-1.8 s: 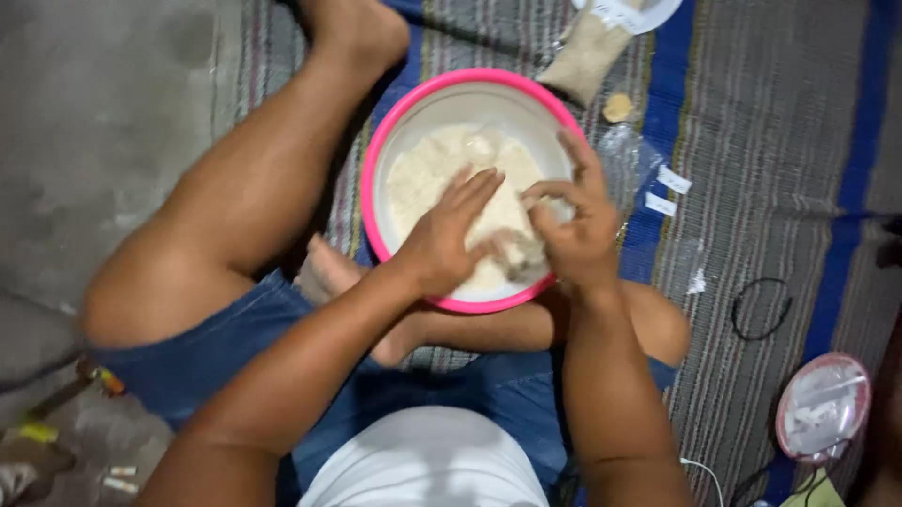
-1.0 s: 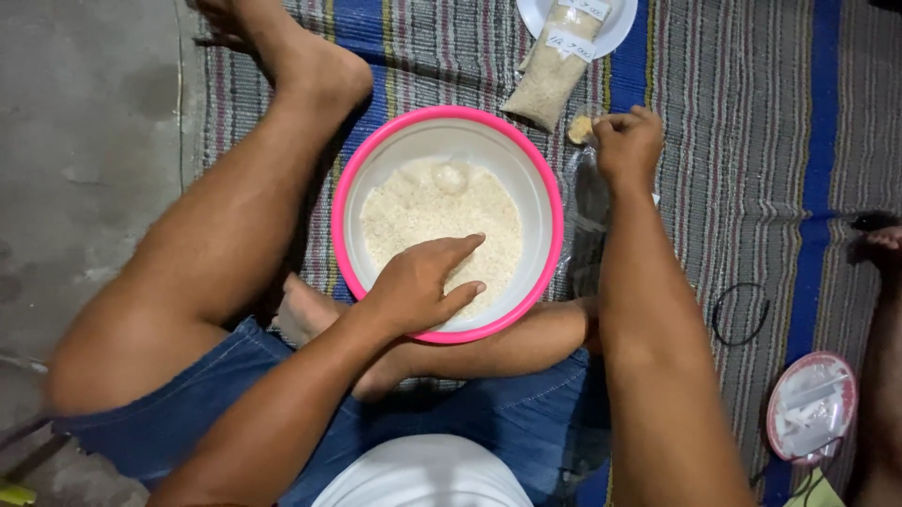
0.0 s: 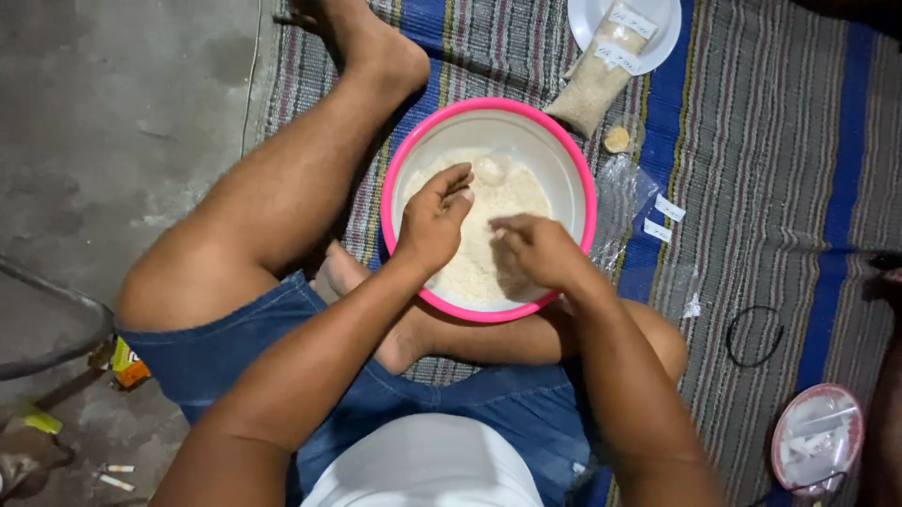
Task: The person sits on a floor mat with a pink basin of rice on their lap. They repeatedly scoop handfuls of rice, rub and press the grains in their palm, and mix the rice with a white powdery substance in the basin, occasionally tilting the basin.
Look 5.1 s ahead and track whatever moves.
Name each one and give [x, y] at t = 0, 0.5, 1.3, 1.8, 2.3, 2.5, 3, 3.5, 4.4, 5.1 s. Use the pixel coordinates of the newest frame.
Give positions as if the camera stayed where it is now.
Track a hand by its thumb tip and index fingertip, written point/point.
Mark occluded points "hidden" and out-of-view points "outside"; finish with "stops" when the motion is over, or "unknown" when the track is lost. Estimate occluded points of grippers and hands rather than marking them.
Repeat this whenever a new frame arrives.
left hand: [467, 195]/[467, 164] [448, 183]/[449, 156] [444, 183]/[446, 155] [439, 183]/[443, 155] [438, 181]/[440, 153] [440, 182]/[442, 153] [443, 185]/[444, 156] stops
right hand: [509, 238]/[493, 227] [503, 273]/[495, 267] [530, 234]/[504, 206] [468, 289]/[446, 279] [515, 244]/[513, 236] [502, 232]/[501, 213] [449, 283]/[456, 280] [522, 239]/[514, 214] [505, 272]/[497, 266] [469, 240]/[466, 225]

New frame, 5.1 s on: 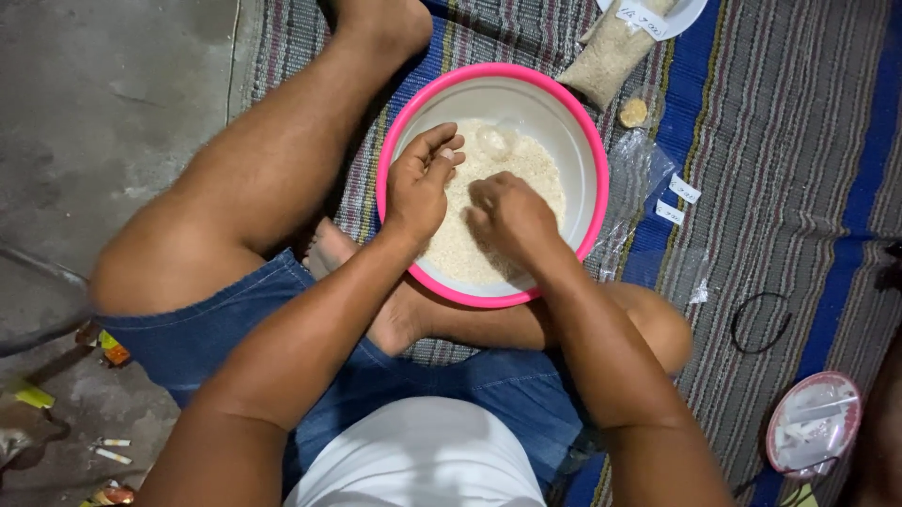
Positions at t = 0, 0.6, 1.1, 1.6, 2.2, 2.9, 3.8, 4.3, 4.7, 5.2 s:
left hand: [448, 155]/[452, 125] [439, 144]/[456, 129] [405, 144]/[493, 149] [398, 140]/[494, 146] [388, 139]/[489, 139] [375, 137]/[478, 134] [378, 136]/[485, 134] [384, 135]/[484, 136] [391, 133]/[491, 138] [417, 136]/[501, 140]
right hand: [474, 213]/[471, 197] [486, 218]/[482, 209] [458, 227]/[452, 206] [515, 213]/[507, 206] [451, 254]/[469, 180] [468, 284]/[464, 220] [454, 292]/[449, 238] [483, 243]/[489, 189] [480, 240]/[488, 189] [533, 219]/[530, 194]

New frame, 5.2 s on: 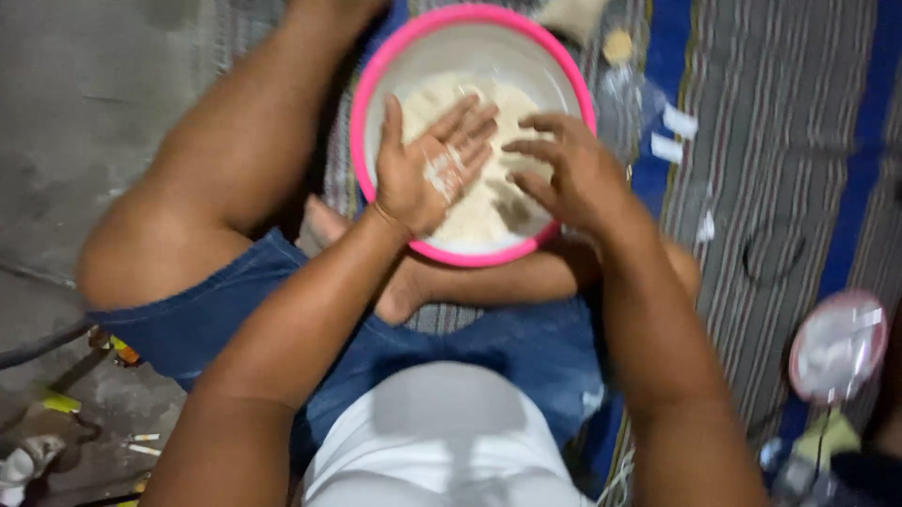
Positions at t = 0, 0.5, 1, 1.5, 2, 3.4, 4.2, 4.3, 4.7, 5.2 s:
pinch of white rice grains: [443, 172] [452, 164] [461, 169] [454, 154] [463, 167] [473, 154] [463, 155] [468, 157] [478, 159] [473, 164]
left hand: [385, 102]/[475, 97] [399, 109]/[484, 96] [411, 115]/[497, 108] [403, 93]/[485, 85] [411, 95]/[501, 94] [409, 83]/[496, 83] [389, 74]/[503, 75] [387, 73]/[513, 74] [399, 72]/[527, 71] [405, 80]/[498, 91]
right hand: [518, 178]/[513, 152] [752, 181]/[766, 191] [713, 246]/[718, 199] [661, 223]/[668, 203] [638, 224]/[641, 216] [637, 211]/[642, 192] [617, 212]/[628, 185] stops

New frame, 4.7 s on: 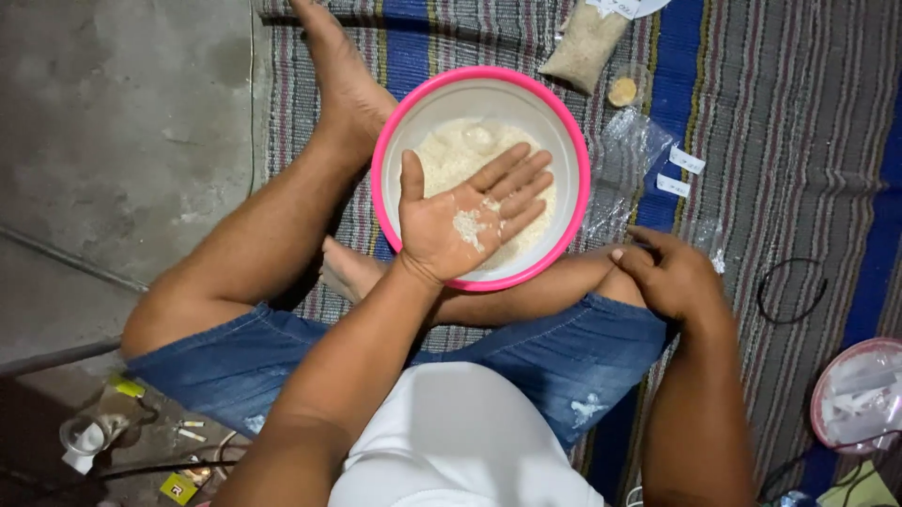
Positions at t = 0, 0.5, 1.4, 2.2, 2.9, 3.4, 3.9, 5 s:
pinch of white rice grains: [472, 225] [473, 224] [471, 229] [505, 217] [510, 221] [491, 219] [474, 215] [471, 215]
left hand: [399, 153]/[519, 145] [410, 152]/[497, 157] [444, 166]/[487, 182] [441, 171]/[521, 169] [431, 175]/[527, 175] [411, 177]/[508, 174] [392, 179]/[494, 171] [391, 174]/[493, 163]
right hand: [622, 258]/[633, 231] [622, 258]/[633, 234] [621, 253]/[630, 231] [623, 245]/[627, 224] [622, 247]/[631, 227] [556, 241]/[561, 229] [466, 253]/[463, 239] [462, 251]/[459, 233]

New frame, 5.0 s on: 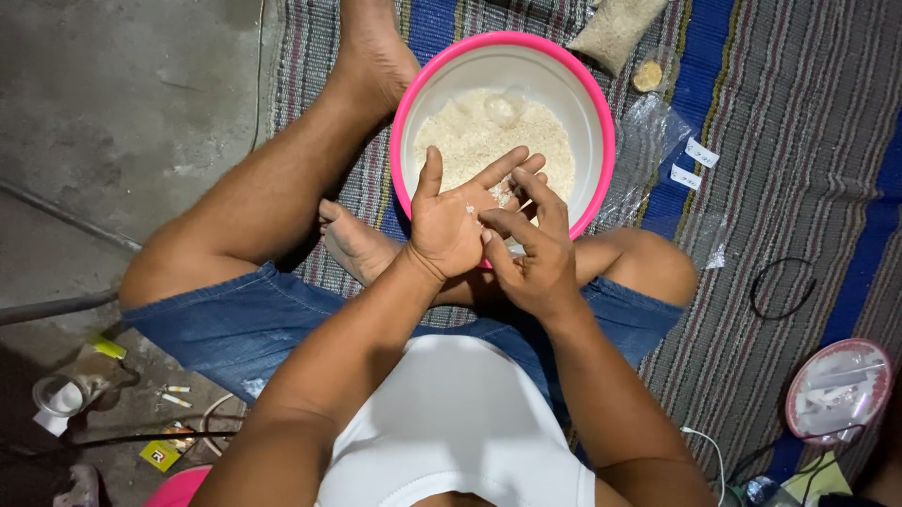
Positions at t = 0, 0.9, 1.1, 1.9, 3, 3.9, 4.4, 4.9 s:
left hand: [418, 144]/[526, 139] [424, 138]/[465, 165] [412, 137]/[459, 161] [389, 154]/[493, 136] [393, 139]/[495, 123] [409, 144]/[499, 129] [431, 143]/[487, 131] [518, 227]/[512, 179]
right hand: [485, 231]/[484, 212] [471, 253]/[470, 215] [463, 253]/[464, 214] [461, 253]/[471, 208] [470, 238]/[472, 227] [462, 212]/[466, 206] [470, 205]/[479, 202] [693, 87]/[683, 90]

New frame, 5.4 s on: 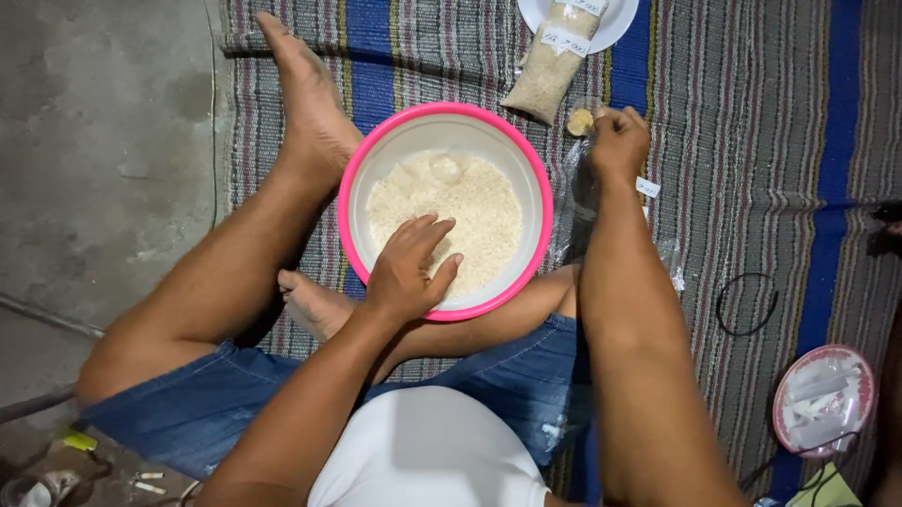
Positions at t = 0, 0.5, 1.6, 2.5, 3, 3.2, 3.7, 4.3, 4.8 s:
left hand: [456, 258]/[452, 222] [453, 252]/[448, 224] [396, 230]/[394, 198] [384, 228]/[383, 198] [347, 239]/[355, 194] [350, 241]/[359, 197] [360, 235]/[360, 193] [363, 233]/[361, 192] [371, 233]/[369, 195]
right hand: [599, 119]/[599, 118] [605, 110]/[601, 126] [488, 206]/[482, 180] [461, 272]/[448, 272] [412, 247]/[403, 226] [386, 228]/[381, 197] [443, 279]/[444, 267] [457, 248]/[460, 247] [408, 235]/[415, 233]

